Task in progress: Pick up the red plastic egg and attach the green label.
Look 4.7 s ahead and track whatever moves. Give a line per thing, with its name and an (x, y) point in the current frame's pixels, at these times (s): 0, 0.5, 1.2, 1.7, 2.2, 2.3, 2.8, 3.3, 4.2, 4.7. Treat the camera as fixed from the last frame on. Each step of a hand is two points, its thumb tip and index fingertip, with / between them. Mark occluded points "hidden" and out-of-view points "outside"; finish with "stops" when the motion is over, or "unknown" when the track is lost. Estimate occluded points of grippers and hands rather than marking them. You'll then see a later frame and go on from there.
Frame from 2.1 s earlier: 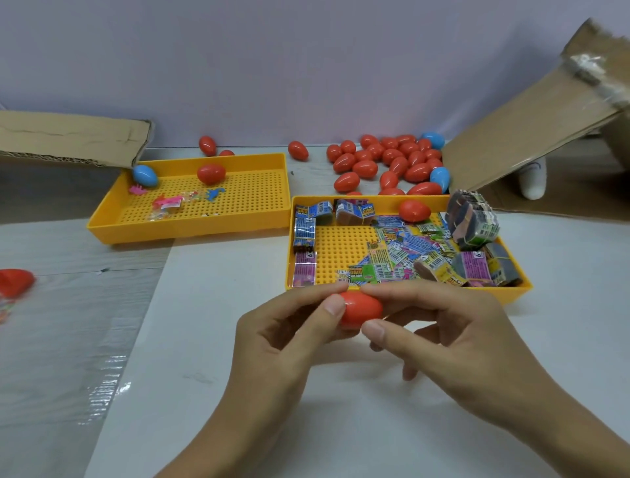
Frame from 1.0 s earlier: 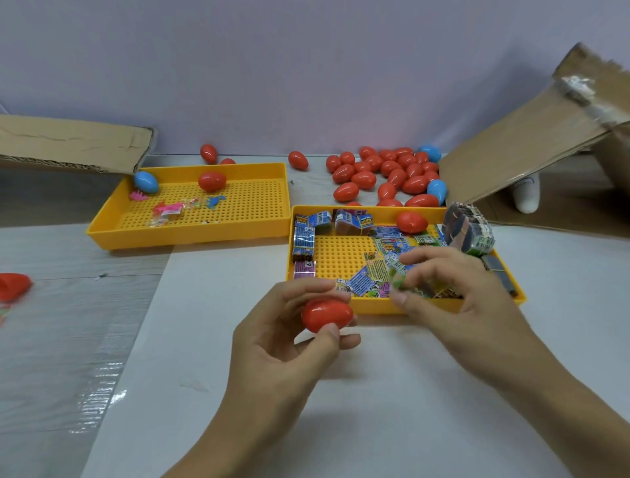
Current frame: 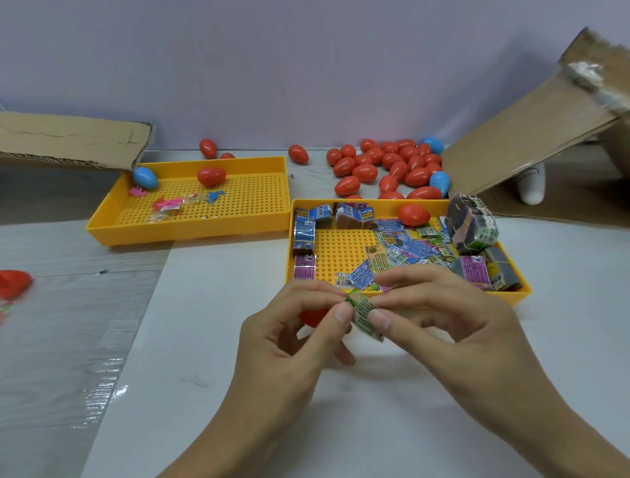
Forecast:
red plastic egg: (317, 315) (333, 312) (321, 313) (328, 309) (345, 318) (346, 318) (347, 322) (344, 325) (345, 316) (345, 316)
green label sleeve: (365, 314) (367, 320) (370, 334) (382, 328) (379, 310) (380, 308) (374, 310) (370, 323) (372, 323) (383, 305)
left hand: (347, 308)/(356, 310) (369, 342)/(379, 314) (363, 324)/(374, 313) (352, 320)/(367, 286) (366, 337)/(363, 285) (363, 337)/(363, 282) (365, 333)/(365, 280) (359, 337)/(363, 281) (359, 337)/(352, 290) (362, 337)/(355, 289)
right hand: (374, 324)/(368, 307) (381, 321)/(370, 314) (376, 322)/(372, 353) (373, 324)/(375, 330) (368, 340)/(377, 324) (377, 326)/(373, 317) (378, 340)/(370, 321) (384, 332)/(369, 316) (396, 331)/(379, 336) (397, 313)/(390, 311)

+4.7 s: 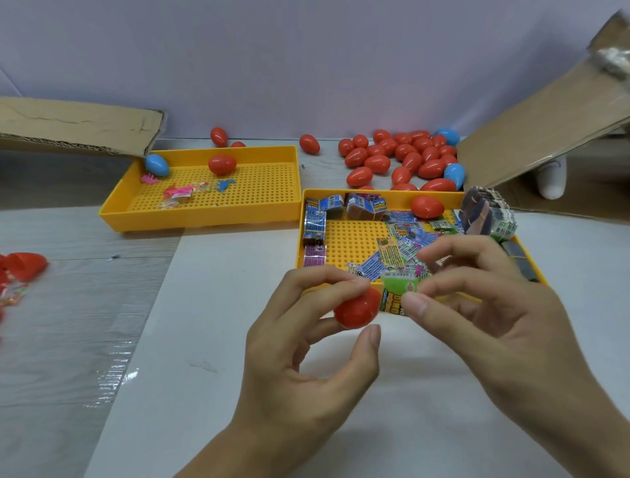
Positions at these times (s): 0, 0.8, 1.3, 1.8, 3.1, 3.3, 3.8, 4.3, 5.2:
red plastic egg: (357, 306) (359, 304) (359, 309) (365, 313) (381, 315) (384, 316) (388, 317) (384, 296) hidden
green label sleeve: (398, 295) (395, 305) (387, 308) (391, 311) (400, 320) (403, 322) (400, 319) (389, 297) hidden
left hand: (374, 328)/(368, 279) (375, 326)/(367, 266) (374, 325)/(366, 265) (377, 329)/(365, 275) (386, 332)/(384, 273) (386, 333)/(385, 273) (383, 327)/(386, 266) (376, 323)/(366, 267) (349, 306)/(365, 306)
right hand: (412, 304)/(404, 301) (403, 308)/(419, 348) (396, 311)/(386, 319) (399, 295)/(396, 317) (408, 314)/(373, 313) (407, 309)/(377, 314) (400, 304)/(366, 299) (392, 325)/(387, 288) outside

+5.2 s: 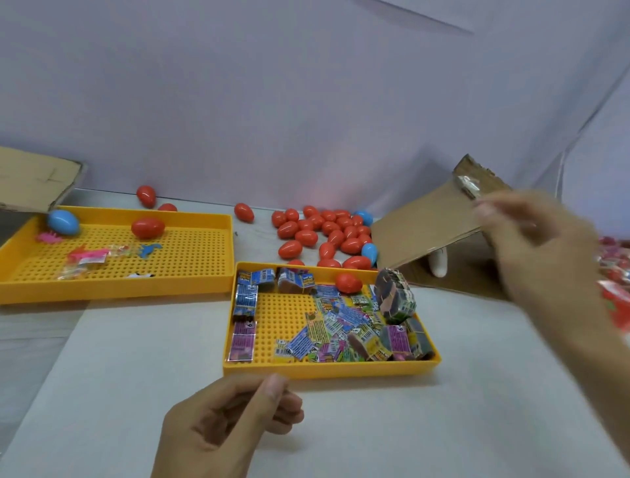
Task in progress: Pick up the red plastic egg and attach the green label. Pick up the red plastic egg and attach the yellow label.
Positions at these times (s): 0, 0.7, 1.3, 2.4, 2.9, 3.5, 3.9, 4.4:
red plastic egg: (348, 283) (348, 281) (294, 408) (300, 400) (299, 397) (300, 406) stops
left hand: (279, 397)/(294, 395) (275, 384)/(278, 348) (282, 393)/(288, 362) (279, 399)/(282, 359) (282, 408)/(291, 367) (277, 404)/(294, 388) (275, 399)/(288, 407) (293, 413)/(300, 379)
right hand: (482, 208)/(474, 202) (348, 288)/(347, 266) (282, 421)/(270, 373) (310, 422)/(299, 375) (308, 422)/(300, 377) (317, 408)/(296, 389) (323, 398)/(302, 411) (313, 423)/(303, 386)

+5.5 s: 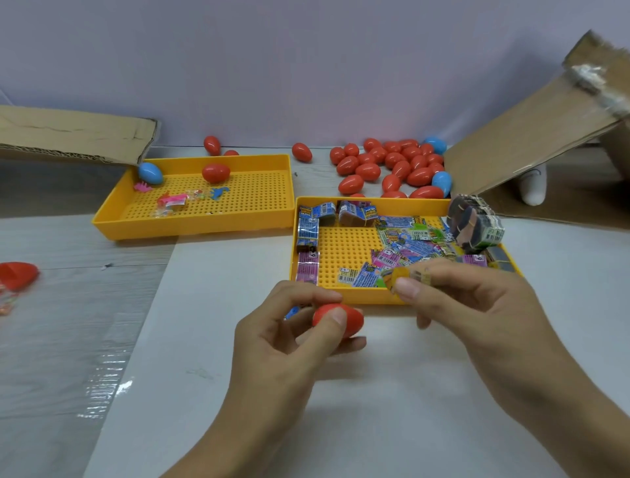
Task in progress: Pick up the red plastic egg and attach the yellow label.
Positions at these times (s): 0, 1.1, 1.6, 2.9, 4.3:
red plastic egg: (338, 320) (332, 329) (318, 326) (338, 317) (347, 317)
yellow label sleeve: (404, 280) (371, 308) (366, 315) (390, 303) (373, 315)
left hand: (346, 317)/(344, 308) (338, 308)/(350, 324) (363, 320)/(361, 320) (354, 329)/(346, 281) (367, 334)/(355, 270)
right hand: (391, 292)/(397, 303) (378, 331)/(376, 331) (369, 319)/(356, 321) (396, 307)/(388, 298) (392, 318)/(366, 329)

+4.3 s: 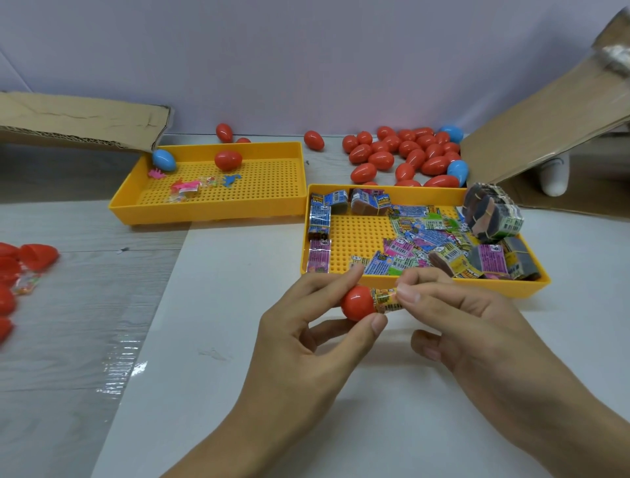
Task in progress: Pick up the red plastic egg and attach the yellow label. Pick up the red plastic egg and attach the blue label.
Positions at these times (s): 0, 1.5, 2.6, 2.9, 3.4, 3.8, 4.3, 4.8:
red plastic egg: (359, 303) (376, 306) (383, 300) (398, 280) outside hidden hidden hidden
yellow label sleeve: (387, 300) (398, 312) (385, 300) (398, 280) hidden hidden hidden hidden
red plastic egg: (408, 183) (408, 183) (408, 183) (408, 183) (408, 183) (408, 183) (408, 183) (394, 214)
left hand: (380, 319)/(369, 256) (378, 324)/(370, 276) (390, 316)/(374, 263) (357, 290)/(362, 261) (350, 285)/(368, 290) (351, 289)/(352, 259) (346, 281)/(352, 264) (342, 280)/(351, 270)
right hand: (406, 303)/(379, 315) (398, 319)/(376, 304) (392, 331)/(391, 268) (405, 302)/(413, 266) outside (409, 244)/(401, 230) (412, 196)/(420, 176) (394, 175)/(399, 170)

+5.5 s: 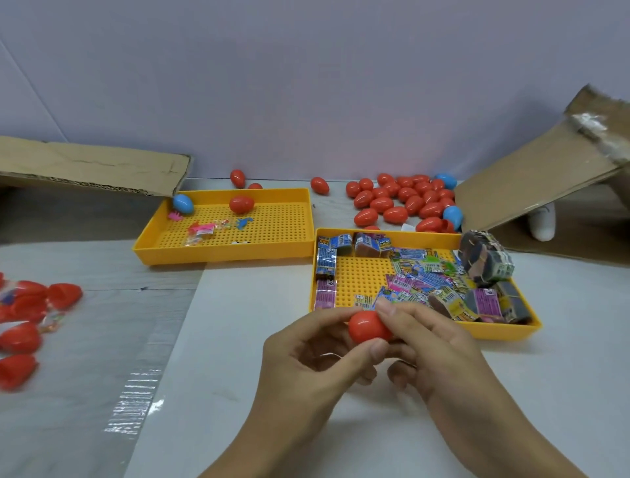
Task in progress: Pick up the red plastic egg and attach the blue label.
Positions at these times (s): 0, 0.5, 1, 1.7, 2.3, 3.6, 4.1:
red plastic egg: (369, 326) (378, 333) (379, 339) (372, 330) (328, 306) (330, 324) (344, 331)
blue and pink label sleeves: (393, 291) (393, 291) (393, 291) (393, 291) (396, 298) (356, 309) (376, 330)
green barcode label sleeve: (405, 304) (405, 304) (405, 304) (405, 304) hidden (376, 369) (376, 368)
left hand: (385, 351)/(372, 313) (363, 330)/(375, 317) (362, 316)/(371, 342) (355, 331)/(369, 308) (312, 304)/(321, 293) (340, 320)/(348, 317) (367, 337)/(361, 334)
right hand: (376, 308)/(365, 327) (382, 306)/(369, 346) (388, 311)/(372, 361) (388, 329)/(370, 328) (380, 335)/(384, 325) (394, 394)/(411, 372) (370, 355)/(383, 357)

